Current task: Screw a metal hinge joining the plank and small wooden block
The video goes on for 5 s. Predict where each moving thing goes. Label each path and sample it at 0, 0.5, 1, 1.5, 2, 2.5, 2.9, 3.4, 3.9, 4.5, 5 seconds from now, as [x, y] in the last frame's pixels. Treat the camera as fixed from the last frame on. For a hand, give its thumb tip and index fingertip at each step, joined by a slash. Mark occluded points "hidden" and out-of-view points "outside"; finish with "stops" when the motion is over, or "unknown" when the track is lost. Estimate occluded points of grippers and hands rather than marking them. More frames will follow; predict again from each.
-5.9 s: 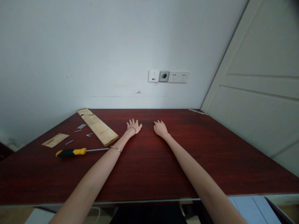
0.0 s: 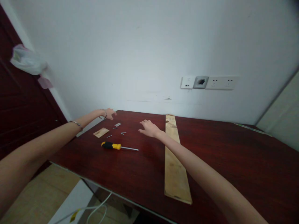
long wooden plank: [175, 154] [175, 154] [175, 154] [175, 154] [175, 154] [175, 154] [175, 154] [175, 154] [174, 151] [178, 153] [184, 159]
small wooden block: [101, 133] [101, 132] [102, 132] [114, 124] [143, 124] [158, 126] [164, 127] [158, 131] [154, 132] [159, 134] [162, 134]
left hand: [112, 120]/[115, 116] [100, 139]/[97, 135] [101, 138]/[96, 138] [110, 131]/[111, 125] [137, 131]/[141, 123] [153, 135]/[157, 123] [160, 134]/[162, 125] [157, 137]/[158, 130] [153, 139]/[153, 131] [158, 139]/[159, 132] [161, 140]/[161, 132]
right hand: [139, 131]/[140, 124] [108, 132]/[108, 128] [110, 132]/[110, 129] [120, 132]/[121, 117] [150, 132]/[149, 122] [163, 134]/[163, 124] [168, 135]/[169, 121] [174, 127]/[177, 122] [161, 129]/[171, 123] [167, 127]/[178, 121] [170, 129]/[180, 127]

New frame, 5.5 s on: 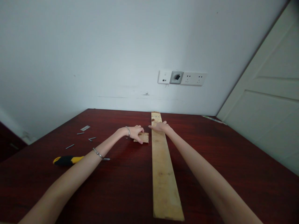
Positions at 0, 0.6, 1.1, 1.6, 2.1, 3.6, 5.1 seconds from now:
right hand: [148, 126]/[158, 123] [159, 143]/[157, 123] [160, 145]/[158, 126] unknown

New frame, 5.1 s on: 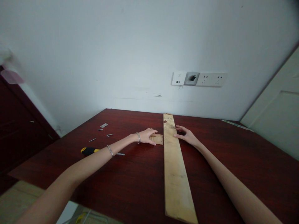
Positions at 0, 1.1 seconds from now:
right hand: [175, 135]/[175, 127] [140, 129]/[136, 127]

